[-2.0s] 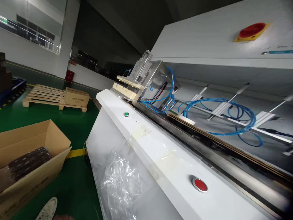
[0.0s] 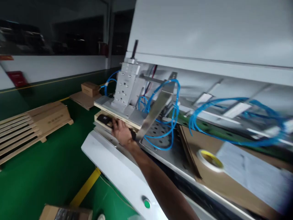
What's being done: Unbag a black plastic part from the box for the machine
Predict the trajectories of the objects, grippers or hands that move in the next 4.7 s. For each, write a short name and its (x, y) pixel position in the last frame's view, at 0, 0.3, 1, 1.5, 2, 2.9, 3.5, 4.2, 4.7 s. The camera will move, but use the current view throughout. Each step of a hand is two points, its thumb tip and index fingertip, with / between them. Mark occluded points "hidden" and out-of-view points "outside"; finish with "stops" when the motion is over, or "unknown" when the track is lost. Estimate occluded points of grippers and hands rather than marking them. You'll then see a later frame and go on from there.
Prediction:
black plastic switch panel: (115, 126) (116, 209) outside outside outside outside outside outside outside
right hand: (111, 130)/(111, 122) (103, 207)/(105, 185) outside outside outside outside outside outside outside

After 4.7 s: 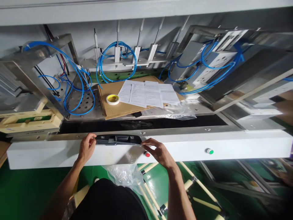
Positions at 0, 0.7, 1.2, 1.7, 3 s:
left hand: (93, 139)/(95, 138) (94, 139)/(96, 138) (97, 141)/(95, 135) (106, 147)/(111, 139) (109, 143)/(110, 134)
right hand: (143, 143)/(140, 144) (144, 138)/(140, 136) (114, 135)/(113, 134) (112, 144)/(112, 136) (110, 135)/(114, 135)

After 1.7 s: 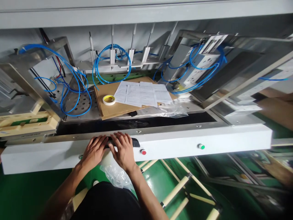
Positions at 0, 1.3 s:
right hand: (109, 142)/(109, 135) (108, 134)/(112, 135)

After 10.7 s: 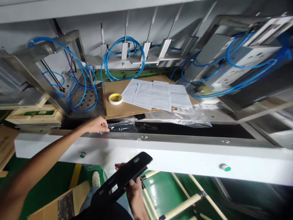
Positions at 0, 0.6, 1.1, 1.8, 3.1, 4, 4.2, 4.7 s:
black plastic switch panel: (123, 177) (114, 166) (119, 162) (114, 151) hidden (40, 107) (37, 112) (37, 112)
left hand: (109, 130)/(106, 130) (104, 121)/(101, 115) (106, 137)/(106, 130) (96, 174)/(104, 150) (49, 157)/(52, 152) (30, 114)/(28, 108) (37, 137)/(35, 131) (85, 168)/(82, 157)
right hand: (131, 177)/(123, 165) (126, 156)/(117, 148) (130, 151)/(121, 144) (119, 147)/(113, 141) unknown

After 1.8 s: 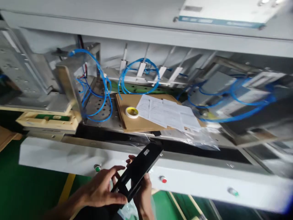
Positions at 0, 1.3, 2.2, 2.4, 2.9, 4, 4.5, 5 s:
black plastic switch panel: (137, 172) hidden (52, 113) (48, 117) (48, 117) hidden hidden hidden
left hand: (122, 199)/(125, 169) (56, 171)/(60, 164) (40, 119)/(37, 112) (46, 147)/(43, 139) (94, 185)/(94, 174) (101, 173)/(99, 163) (113, 155)/(112, 143) (100, 156)/(98, 143)

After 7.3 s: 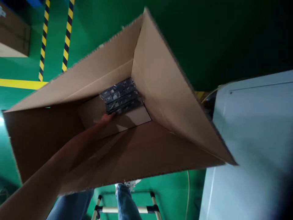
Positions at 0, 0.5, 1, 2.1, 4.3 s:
black plastic part in clear bag: hidden (124, 120) outside hidden outside

